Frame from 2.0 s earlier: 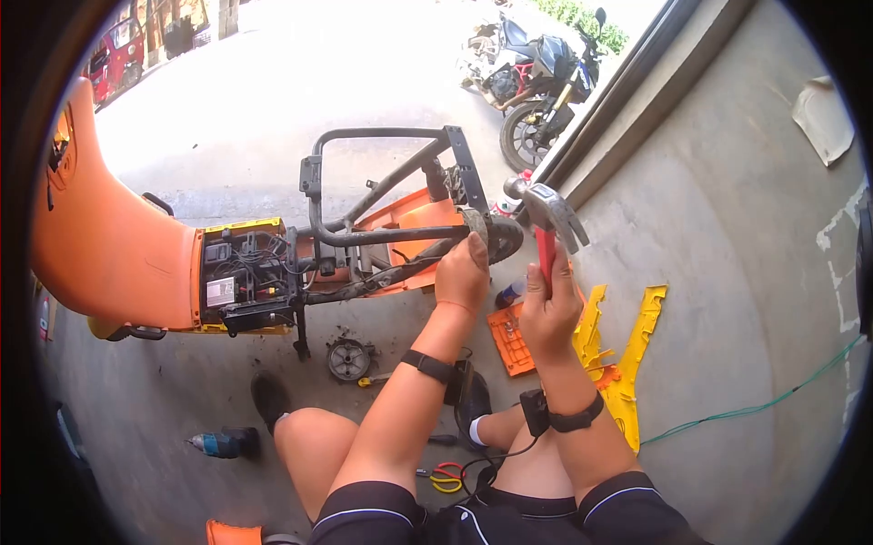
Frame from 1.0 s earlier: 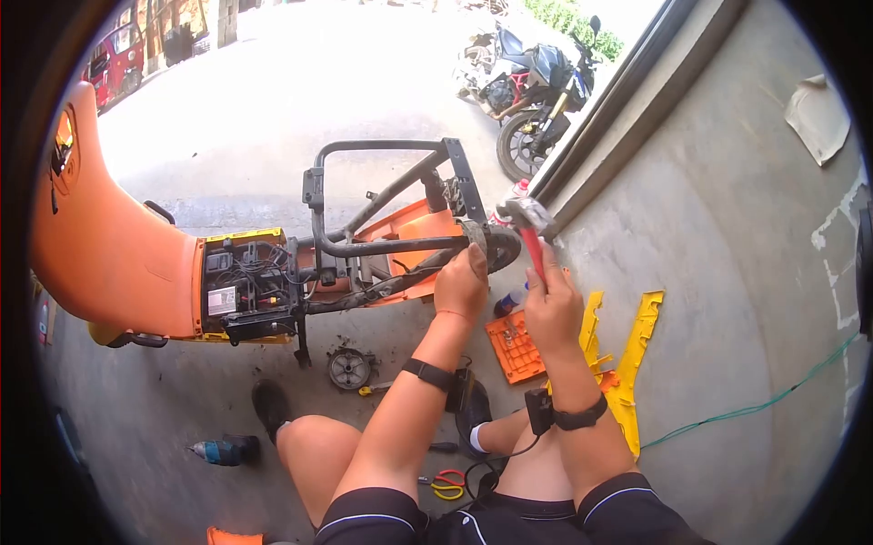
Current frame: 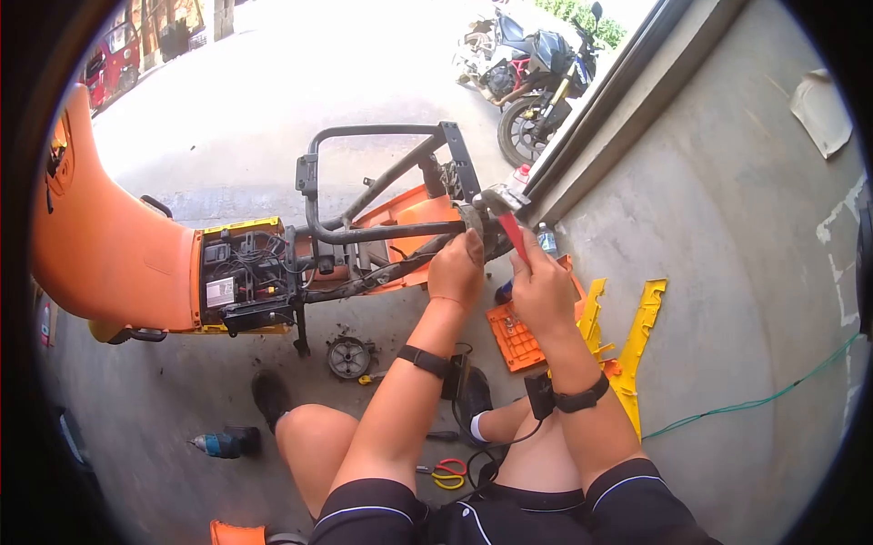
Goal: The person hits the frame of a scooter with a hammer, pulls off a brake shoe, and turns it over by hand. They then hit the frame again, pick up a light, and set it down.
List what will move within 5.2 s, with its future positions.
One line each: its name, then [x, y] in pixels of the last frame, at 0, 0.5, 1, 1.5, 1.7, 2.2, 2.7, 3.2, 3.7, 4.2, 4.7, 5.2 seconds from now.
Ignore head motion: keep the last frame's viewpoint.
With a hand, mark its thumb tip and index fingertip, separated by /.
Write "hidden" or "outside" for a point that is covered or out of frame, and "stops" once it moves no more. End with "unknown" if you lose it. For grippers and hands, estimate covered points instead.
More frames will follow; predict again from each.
claw hammer with red and black handle: [521, 245] [520, 247] [553, 280] [563, 291] [558, 296] [487, 349] [420, 431] [411, 446] [414, 448] [417, 448] [417, 448] [425, 448]
curved grey metal brake shoe: [471, 221] [476, 220] [524, 225] [338, 294] [330, 277] [296, 376] [276, 438] [228, 508] [253, 448] [306, 489] [338, 509] [338, 509]
left hand: [475, 233]/[475, 250] [473, 232]/[473, 251] [394, 217]/[425, 271] [323, 330]/[329, 342] [312, 314]/[315, 326] [305, 330]/[296, 327] [314, 386]/[309, 371] [318, 408]/[333, 357] [310, 359]/[330, 334] [339, 425]/[321, 420] [299, 382]/[282, 374] [298, 384]/[283, 373]
right hand: [516, 263]/[525, 234] [519, 262]/[525, 232] [549, 259]/[546, 260] [562, 282]/[552, 282] [555, 286]/[543, 289] [475, 336]/[475, 339] [414, 436]/[418, 442] [417, 455]/[416, 449] [416, 458]/[416, 449] [424, 459]/[423, 450] [424, 460]/[424, 449] [434, 464]/[437, 449]

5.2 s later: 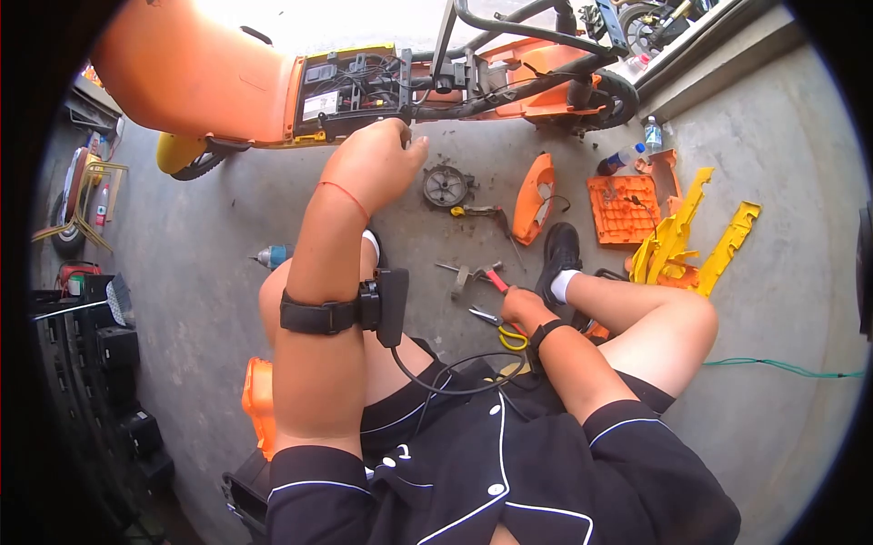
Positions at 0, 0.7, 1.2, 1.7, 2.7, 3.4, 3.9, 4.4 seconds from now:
claw hammer with red and black handle: [506, 290] [498, 293] [466, 289] [441, 263] [425, 230] [449, 259] [456, 278] [457, 277]
left hand: [421, 142]/[399, 141] [438, 140]/[414, 136] [436, 140]/[412, 135] [423, 150]/[404, 141] [405, 161]/[388, 151] [412, 154]/[394, 144] [397, 145]/[382, 139] [399, 139]/[380, 138]
right hand: [511, 308]/[517, 295] [504, 305]/[511, 309] [472, 303]/[484, 309] [442, 284]/[455, 276] [422, 261]/[433, 260] [441, 268]/[449, 269] [463, 292]/[479, 296] [464, 291]/[480, 297]

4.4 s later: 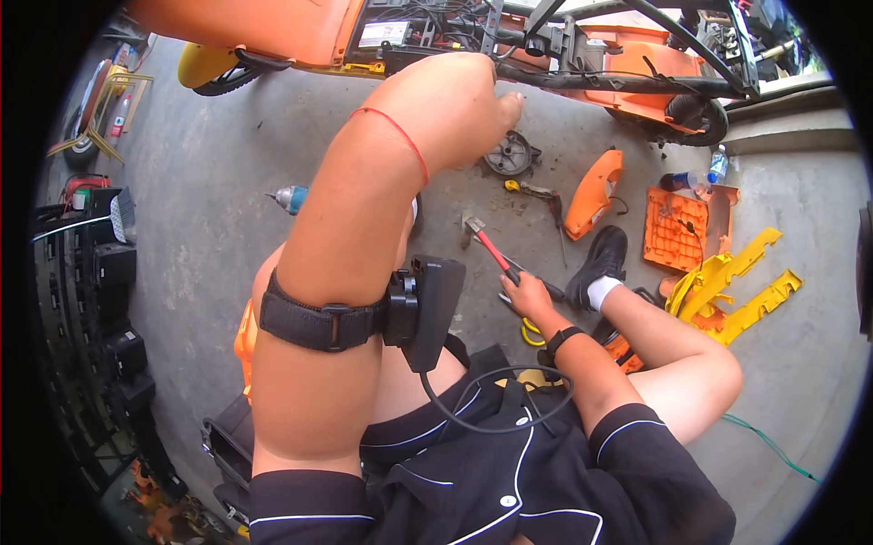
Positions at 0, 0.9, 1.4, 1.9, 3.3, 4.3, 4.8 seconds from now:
claw hammer with red and black handle: [499, 260] [505, 261] [518, 263] [513, 277] [518, 289] stops
curved grey metal brake shoe: [476, 249] [476, 249] [476, 249] [476, 249] [664, 219] [694, 178] [692, 184]
left hand: [507, 102]/[475, 91] [500, 82]/[466, 83] [511, 85]/[474, 94] [489, 75]/[456, 92] [704, 267]/[742, 213] [732, 212]/[754, 164] [720, 205]/[749, 167]
right hand: [503, 278]/[517, 287] [506, 276]/[521, 282] [514, 280]/[526, 286] [494, 284]/[507, 264] [748, 266]/[735, 252] [769, 232]/[781, 190] [767, 240]/[779, 198]

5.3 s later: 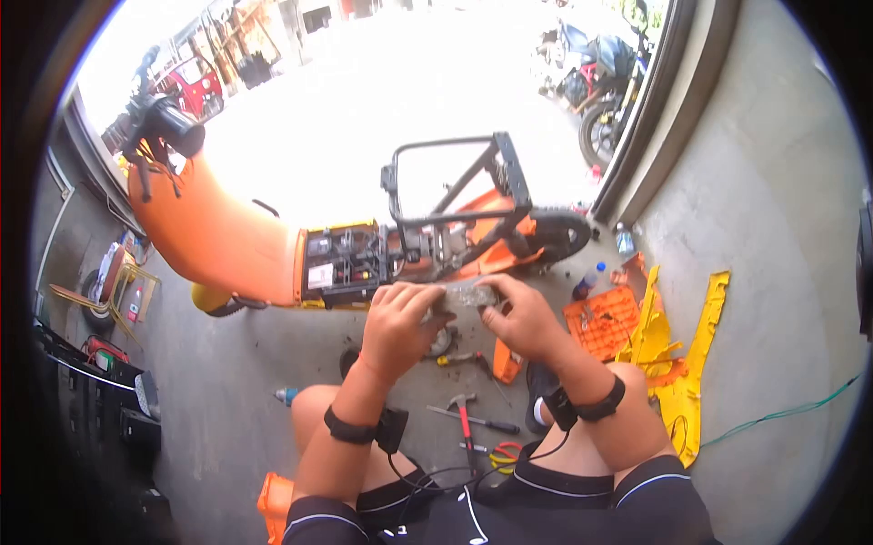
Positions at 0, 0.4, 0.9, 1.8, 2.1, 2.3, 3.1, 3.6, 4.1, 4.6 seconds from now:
curved grey metal brake shoe: [465, 296] [449, 311] [395, 415] [507, 385] [455, 424] [453, 413] [352, 307] [416, 367] [421, 393] [439, 338]
left hand: [448, 316]/[442, 291] [423, 332]/[403, 296] [350, 417]/[333, 403] [422, 395]/[408, 363] [435, 423]/[418, 406] [421, 423]/[403, 403] [311, 384]/[279, 337] [372, 413]/[345, 389] [413, 406]/[386, 387] [427, 351]/[414, 327]
right hand: [485, 310]/[482, 285] [475, 313]/[473, 278] [428, 419]/[432, 369] [571, 426]/[551, 386] [511, 405]/[510, 343] [497, 398]/[492, 342] [444, 392]/[438, 327] [466, 363]/[448, 322] [496, 332]/[495, 265] [500, 303]/[477, 266]

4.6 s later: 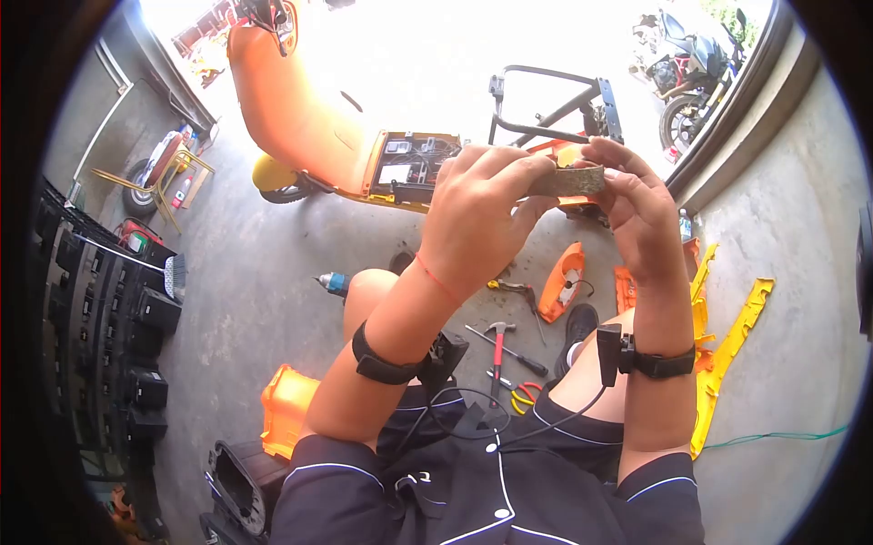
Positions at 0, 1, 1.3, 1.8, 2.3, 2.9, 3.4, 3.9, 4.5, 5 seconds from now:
curved grey metal brake shoe: [567, 181] [582, 151] [566, 166] [565, 171] [571, 173] [566, 171] [573, 159] [568, 164] [563, 172] [551, 160]
left hand: [545, 200]/[545, 168] [563, 164]/[561, 133] [546, 185]/[545, 156] [543, 191]/[542, 160] [549, 190]/[549, 161] [555, 187]/[546, 155] [547, 181]/[542, 157] [541, 173]/[534, 151] [544, 182]/[538, 158] [529, 169]/[519, 152]
right hand: [617, 176]/[598, 145] [625, 140]/[606, 132] [607, 165]/[594, 154] [579, 181]/[581, 158] [580, 182]/[585, 163] [587, 173]/[581, 166] [602, 165]/[586, 163] [588, 170]/[573, 182] [584, 174]/[573, 188] [559, 198]/[569, 181]

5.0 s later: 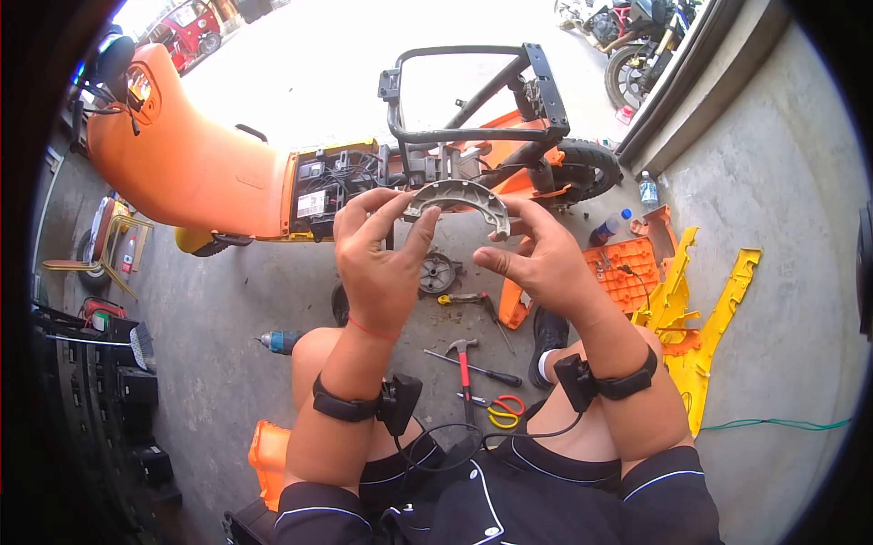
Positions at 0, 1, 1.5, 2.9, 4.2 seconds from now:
curved grey metal brake shoe: [460, 193] [458, 200] [442, 202] [449, 230] [392, 335]
left hand: [429, 215]/[411, 195] [426, 228]/[411, 206] [416, 232]/[400, 208] [410, 267]/[368, 228] [348, 240]/[335, 224]
right hand: [476, 255]/[494, 210] [481, 245]/[496, 207] [472, 243]/[487, 205] [486, 263]/[522, 217] [477, 318]/[480, 327]

